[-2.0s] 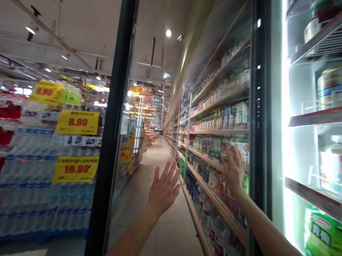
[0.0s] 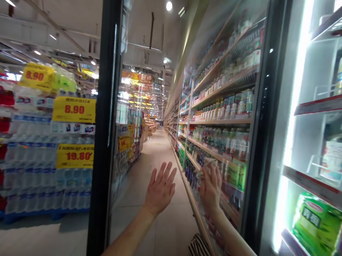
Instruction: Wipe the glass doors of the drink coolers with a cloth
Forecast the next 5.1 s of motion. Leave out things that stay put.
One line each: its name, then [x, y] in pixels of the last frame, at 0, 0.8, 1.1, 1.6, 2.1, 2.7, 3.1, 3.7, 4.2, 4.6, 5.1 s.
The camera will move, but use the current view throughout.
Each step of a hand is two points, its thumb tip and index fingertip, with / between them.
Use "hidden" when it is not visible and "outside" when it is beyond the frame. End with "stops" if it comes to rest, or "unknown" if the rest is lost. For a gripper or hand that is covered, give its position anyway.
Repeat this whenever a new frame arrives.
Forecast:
small grey-white cloth: [208, 168] [189, 182] [188, 181] [197, 177] [185, 183] [145, 190] [136, 185] [146, 161] [156, 141] [163, 146] [187, 136]
left hand: [174, 183]/[177, 169] [172, 187]/[175, 173] [172, 188]/[175, 174] [170, 191]/[174, 177] [156, 195]/[161, 181] [127, 213]/[124, 190] [119, 207]/[114, 187] [129, 193]/[124, 175] [139, 165]/[133, 150] [139, 153]/[136, 136] [148, 152]/[143, 135]
right hand: [203, 182]/[201, 170] [196, 190]/[192, 177] [193, 192]/[188, 179] [193, 191]/[190, 178] [182, 200]/[177, 187] [154, 203]/[144, 195] [143, 189]/[131, 185] [154, 167]/[144, 161] [163, 149]/[153, 142] [169, 154]/[159, 146] [183, 157]/[178, 145]

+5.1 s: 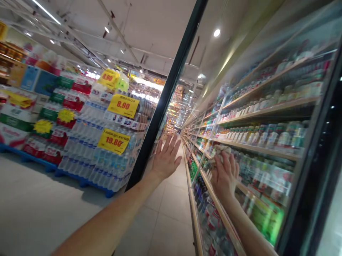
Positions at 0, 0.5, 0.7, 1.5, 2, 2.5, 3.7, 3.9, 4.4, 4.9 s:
small grey-white cloth: [221, 154] [209, 174] [228, 171] [229, 177] [245, 176] [215, 173] [255, 180] [253, 182] [216, 175] [240, 152]
right hand: [212, 173]/[210, 160] [211, 185]/[209, 172] [219, 185]/[221, 171] [230, 189]/[230, 176] [228, 189]/[231, 175] [220, 184]/[219, 171] [249, 193]/[251, 180] [247, 194]/[251, 182] [223, 184]/[220, 171] [225, 165]/[226, 153]

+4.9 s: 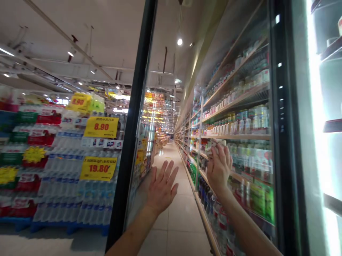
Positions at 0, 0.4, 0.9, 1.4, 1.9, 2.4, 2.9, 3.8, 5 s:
small grey-white cloth: [216, 147] [201, 143] [174, 166] [175, 162] [151, 120] [157, 121] [182, 133] [174, 141] [158, 142]
left hand: [177, 183]/[178, 168] [174, 183]/[174, 167] [158, 169]/[155, 153] [172, 177]/[171, 159] [160, 129]/[158, 115] [164, 139]/[167, 126] [178, 139]/[183, 126] [175, 153]/[178, 139] [161, 161]/[166, 147]
right hand: [207, 164]/[204, 152] [198, 159]/[195, 148] [185, 169]/[176, 161] [178, 175]/[181, 154] [204, 150]/[207, 136] [200, 153]/[199, 141] [201, 154]/[199, 141] [203, 153]/[204, 139] [203, 152]/[202, 141]

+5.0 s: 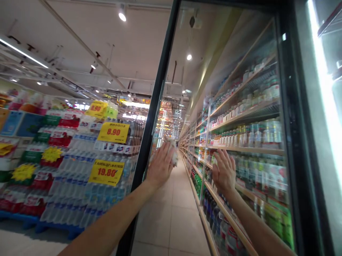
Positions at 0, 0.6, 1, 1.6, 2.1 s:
small grey-white cloth: [172, 151] [176, 164] [174, 157] [184, 176] [179, 152]
left hand: [173, 170]/[179, 157] [174, 176]/[182, 165] [173, 177]/[180, 165] [177, 179]/[188, 170] [179, 169]/[185, 157]

